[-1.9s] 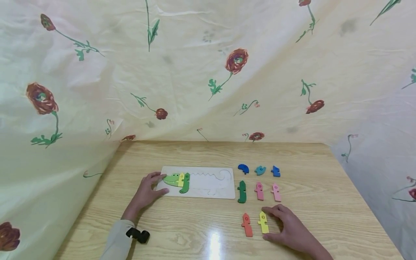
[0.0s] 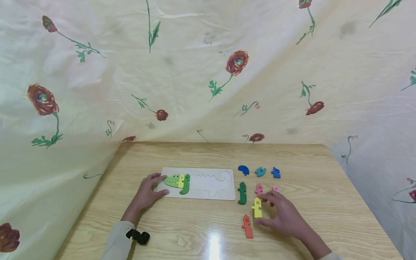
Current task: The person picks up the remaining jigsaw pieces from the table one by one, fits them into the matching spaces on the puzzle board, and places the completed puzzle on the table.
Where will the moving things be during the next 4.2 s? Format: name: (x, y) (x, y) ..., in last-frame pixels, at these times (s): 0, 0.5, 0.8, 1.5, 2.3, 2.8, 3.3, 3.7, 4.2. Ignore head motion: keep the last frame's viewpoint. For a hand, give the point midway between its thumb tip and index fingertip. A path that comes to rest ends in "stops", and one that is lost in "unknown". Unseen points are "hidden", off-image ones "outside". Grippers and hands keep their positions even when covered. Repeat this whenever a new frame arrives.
yellow puzzle piece: (257, 208) (252, 197) (246, 192) (233, 180) (218, 171) (209, 170) (204, 170) (199, 172) (195, 175)
right hand: (262, 209) (257, 199) (251, 193) (239, 181) (223, 173) (215, 171) (209, 171) (204, 173) (200, 177)

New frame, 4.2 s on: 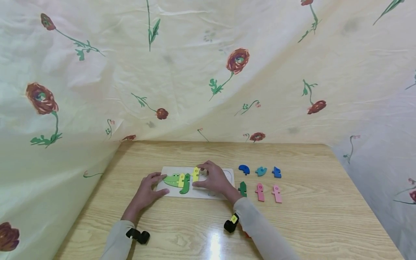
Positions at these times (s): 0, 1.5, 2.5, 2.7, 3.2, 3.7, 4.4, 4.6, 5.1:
right hand: (201, 176) (198, 180) (198, 181) (198, 181) (198, 182) (198, 178) (212, 168) (221, 169) (240, 181)

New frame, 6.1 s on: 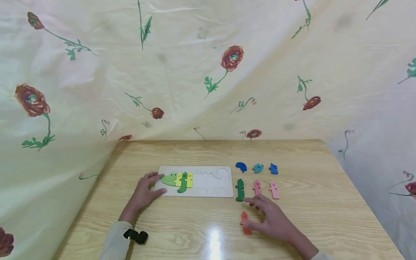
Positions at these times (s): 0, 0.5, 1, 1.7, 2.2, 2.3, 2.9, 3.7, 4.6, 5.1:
orange puzzle piece: (245, 223) (245, 223) (245, 223) (246, 223) (246, 221) (246, 219) (240, 202) (225, 183) (210, 171) (202, 170)
right hand: (249, 211) (251, 220) (250, 222) (250, 223) (250, 221) (250, 219) (246, 202) (230, 184) (215, 171) (208, 170)

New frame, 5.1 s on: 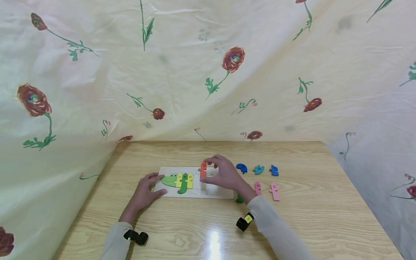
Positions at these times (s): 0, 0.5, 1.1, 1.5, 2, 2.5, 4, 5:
orange puzzle piece: (203, 170) (200, 172) (198, 175) (197, 176) (196, 177) (196, 178) stops
right hand: (208, 171) (205, 173) (203, 176) (202, 176) (202, 178) (201, 180) (201, 181) (205, 174)

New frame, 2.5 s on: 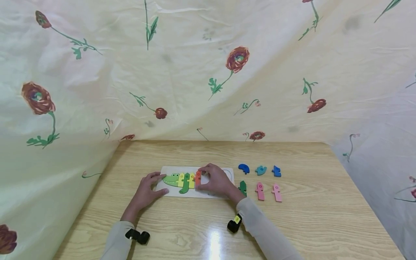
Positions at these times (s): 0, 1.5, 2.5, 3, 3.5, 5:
right hand: (203, 180) (203, 181) (207, 174) (220, 169) (247, 170) (285, 186)

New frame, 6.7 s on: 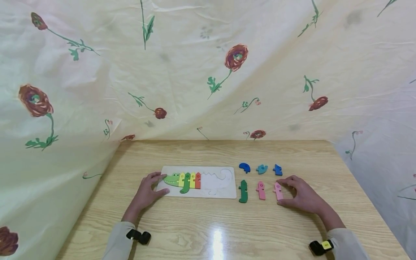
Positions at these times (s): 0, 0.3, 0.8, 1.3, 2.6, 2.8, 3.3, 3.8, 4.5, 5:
light pink puzzle piece: (278, 191) (278, 191) (279, 191) (277, 189) (254, 177) (248, 175) (235, 174) (225, 175) (212, 175) (208, 177)
right hand: (283, 191) (283, 192) (283, 192) (282, 190) (259, 177) (253, 176) (241, 175) (230, 177) (217, 176) (213, 178)

